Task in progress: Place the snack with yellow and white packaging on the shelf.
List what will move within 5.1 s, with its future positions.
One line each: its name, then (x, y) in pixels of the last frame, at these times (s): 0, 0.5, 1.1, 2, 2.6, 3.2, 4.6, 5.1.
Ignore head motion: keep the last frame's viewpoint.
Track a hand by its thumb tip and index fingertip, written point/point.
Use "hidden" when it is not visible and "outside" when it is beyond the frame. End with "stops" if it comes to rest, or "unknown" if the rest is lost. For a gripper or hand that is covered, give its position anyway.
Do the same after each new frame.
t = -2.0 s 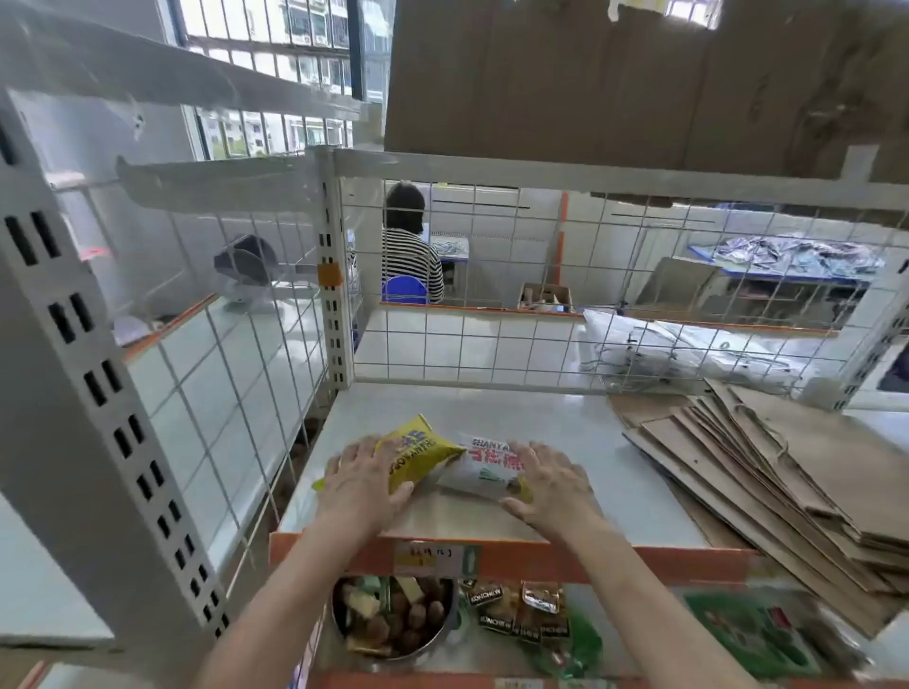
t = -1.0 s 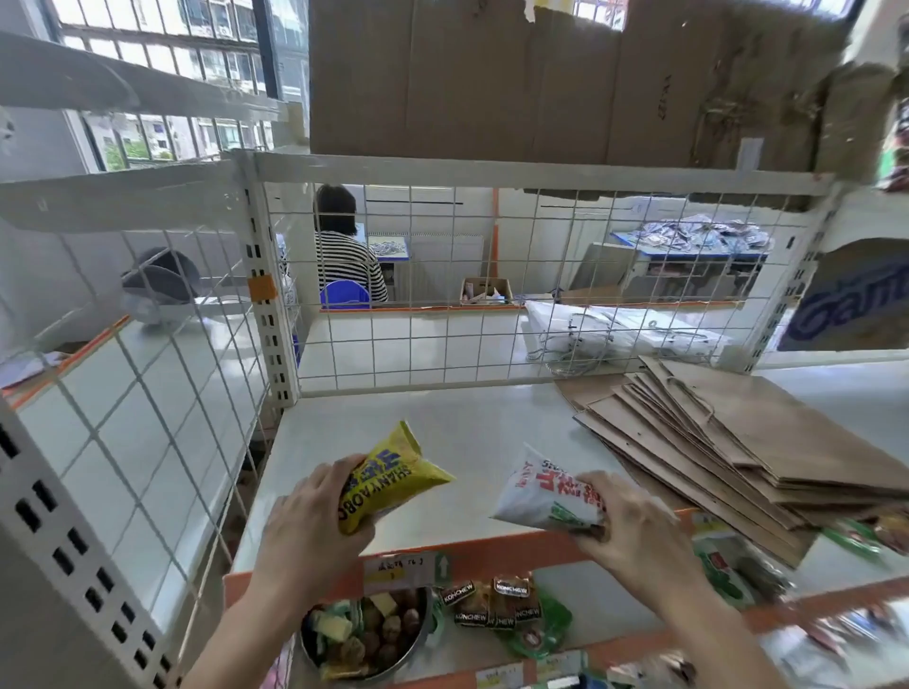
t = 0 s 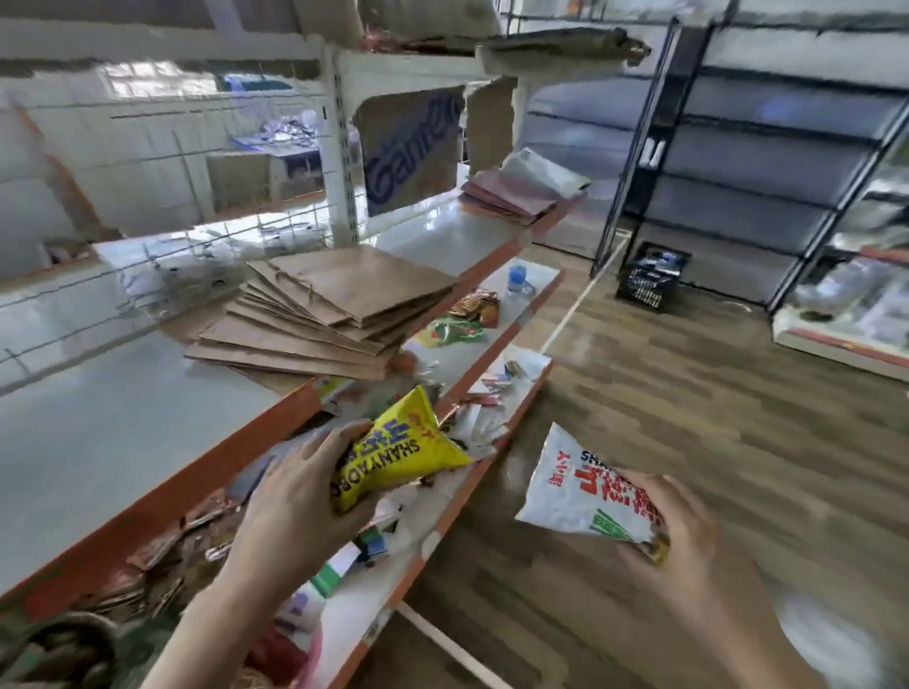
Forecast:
yellow snack bag: (386, 455) (649, 398) (908, 435) outside outside outside outside outside
white snack bag: (594, 494) (818, 488) outside outside outside outside outside outside
left hand: (386, 492)/(378, 415) (650, 421)/(645, 374) (879, 446)/outside outside outside outside outside outside
right hand: (603, 554)/(607, 476) (819, 542)/(848, 479) outside outside outside outside outside outside

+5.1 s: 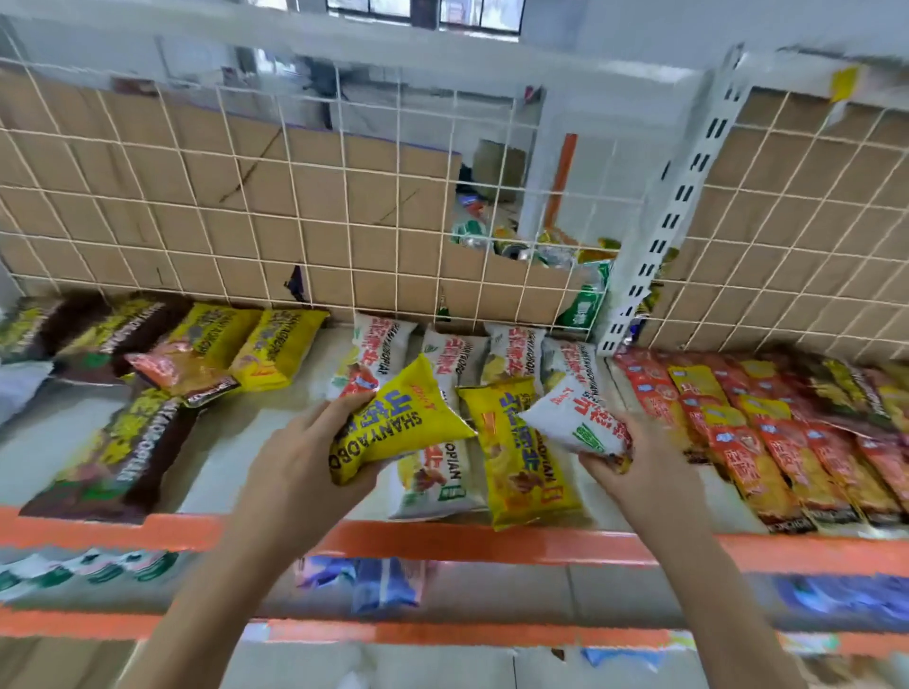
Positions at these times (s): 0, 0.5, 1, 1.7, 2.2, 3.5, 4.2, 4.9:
yellow snack bag: (389, 422) (344, 400) (239, 412) (222, 419) (243, 426) (229, 437) stops
white snack bag: (582, 422) (585, 439) (599, 451) stops
yellow snack bag: (520, 452) (520, 452) (520, 452) (520, 452) (520, 452) (504, 441) (453, 384) (251, 367)
left hand: (384, 468)/(374, 400) (339, 437)/(336, 376) (251, 447)/(227, 398) (272, 398)/(275, 386) (267, 431)/(271, 404) (357, 416)/(362, 381) (225, 431)/(224, 394) (64, 397)/(87, 367)
right hand: (580, 454)/(610, 411) (549, 429)/(587, 385) (423, 395)/(439, 346) (363, 404)/(385, 358) (372, 413)/(405, 369) (478, 438)/(519, 384) (425, 394)/(464, 323) (237, 384)/(279, 310)

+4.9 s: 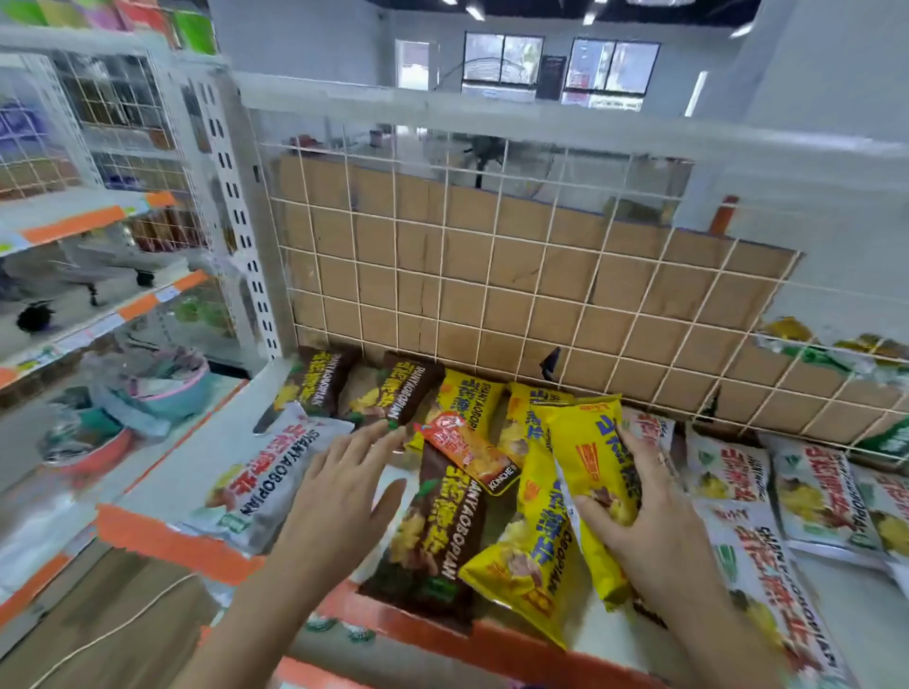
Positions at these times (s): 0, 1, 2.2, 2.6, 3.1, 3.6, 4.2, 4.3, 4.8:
yellow snack bag: (596, 483) (552, 493) (488, 460) (441, 476) (422, 501) (429, 513) stops
brown snack bag: (438, 533) (448, 523) (336, 493) (330, 489) (337, 484) (324, 495) stops
white snack bag: (267, 477) (267, 477) (267, 477) (267, 477) (267, 477) (267, 477) (280, 465) (278, 464) (273, 440)
left hand: (402, 480)/(403, 442) (464, 517)/(435, 428) (352, 475)/(331, 401) (345, 469)/(337, 404) (343, 465)/(333, 401) (280, 434)/(286, 384) (284, 469)/(277, 390) (276, 468)/(273, 389) (260, 454)/(259, 379)
right hand: (572, 497)/(614, 418) (525, 503)/(571, 428) (459, 473)/(506, 401) (412, 477)/(469, 416) (406, 489)/(460, 437) (397, 495)/(454, 448) (382, 472)/(432, 433) (380, 477)/(434, 436) (397, 491)/(450, 441)

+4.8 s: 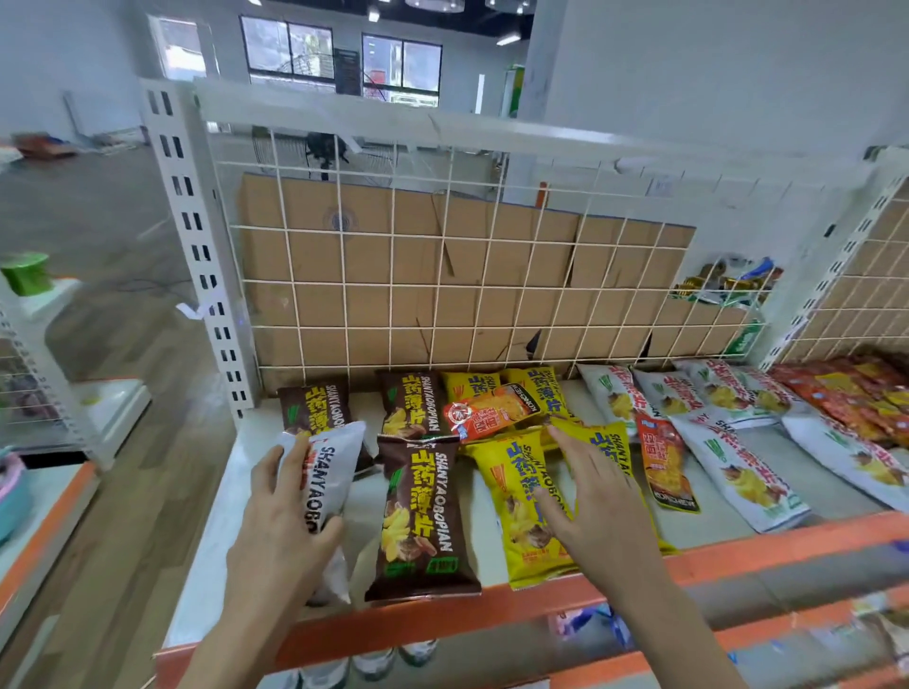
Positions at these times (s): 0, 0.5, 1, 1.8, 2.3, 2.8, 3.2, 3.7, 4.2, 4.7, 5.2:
white snack bag: (321, 497) (446, 441) (638, 446) (806, 440) (818, 449) (803, 454) (801, 462) (798, 449) stops
left hand: (335, 513)/(301, 434) (477, 462)/(451, 380) (673, 448)/(652, 377) (829, 436)/(810, 375) (848, 431)/(835, 379) (769, 430)/(719, 400) (742, 441)/(692, 415) (720, 471)/(669, 439) (648, 469)/(593, 442) (533, 408)/(509, 390) (513, 418)/(488, 378)
right hand: (537, 484)/(545, 428) (679, 471)/(666, 419) (814, 472)/(806, 426) (848, 407)/(825, 413) (808, 425)/(802, 408) (789, 422)/(796, 420) (789, 429)/(783, 393) (809, 424)/(792, 397) (749, 417)/(729, 386) (643, 453)/(632, 394) (634, 457)/(629, 403)

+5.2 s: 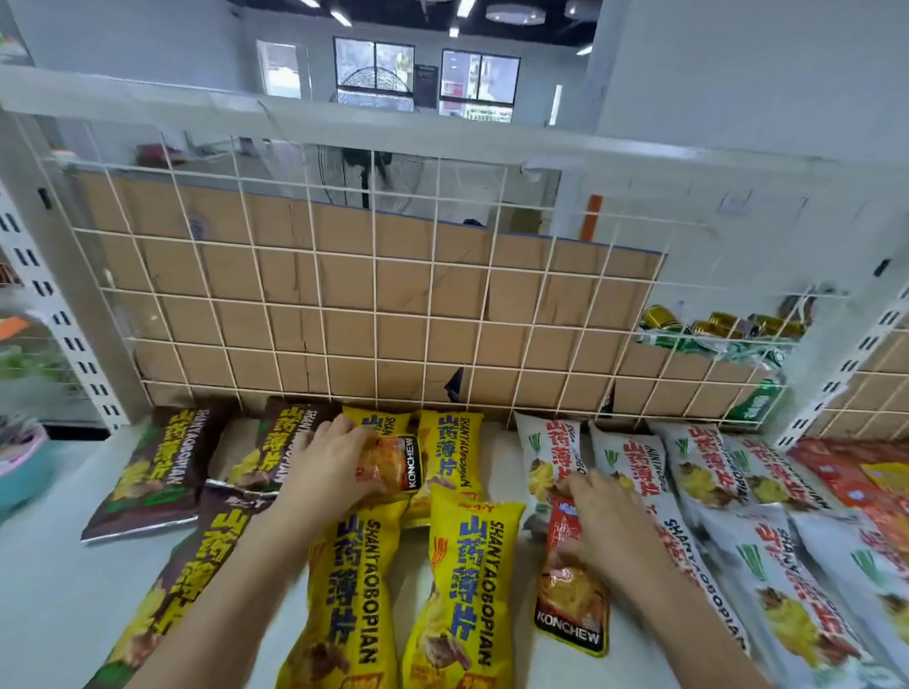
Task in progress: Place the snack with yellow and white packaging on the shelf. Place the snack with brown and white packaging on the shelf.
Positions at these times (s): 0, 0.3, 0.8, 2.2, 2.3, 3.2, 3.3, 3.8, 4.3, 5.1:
orange Konchew snack packet: (381, 463) (383, 461) (373, 410) outside outside outside outside outside outside outside
orange Konchew snack packet: (572, 571) (574, 575) (564, 504) outside outside outside outside outside outside outside
left hand: (392, 476)/(378, 422) (392, 464)/(384, 423) (370, 398)/(364, 393) outside outside outside outside outside outside outside
right hand: (537, 551)/(553, 475) (541, 504)/(543, 491) (567, 438)/(563, 445) outside outside outside outside outside outside outside

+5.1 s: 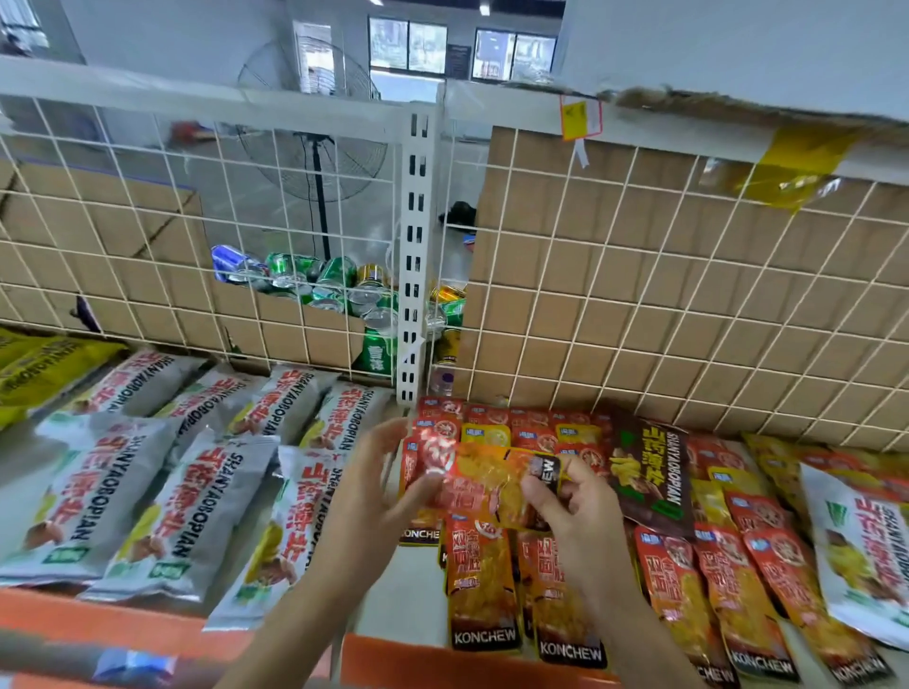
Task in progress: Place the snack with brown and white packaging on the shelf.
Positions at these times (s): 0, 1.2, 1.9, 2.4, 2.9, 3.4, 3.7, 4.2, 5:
orange Konchew snack packet: (490, 483) (420, 556) stops
brown snack bag: (650, 472) (650, 472) (650, 472) (650, 472) (653, 471) (662, 470) (675, 461) (636, 492) (166, 661)
white snack bag: (862, 551) (862, 551) (862, 551) (862, 551) (860, 562) (858, 556) (865, 559) (887, 548) (526, 529)
left hand: (447, 472)/(422, 422) (430, 537)/(414, 478) (475, 541)/(471, 488) (621, 495)/(604, 447) (670, 464)/(620, 422) (683, 469)/(632, 411) (689, 456)/(652, 398) (645, 484)/(612, 417) (210, 637)/(108, 577)
right hand: (522, 473)/(525, 466) (559, 531)/(566, 488) (737, 632)/(753, 592) (908, 618)/outside (857, 549)/(904, 508) (848, 544)/(904, 494) (860, 550)/(901, 496) (888, 538)/outside (517, 519)/(548, 431)

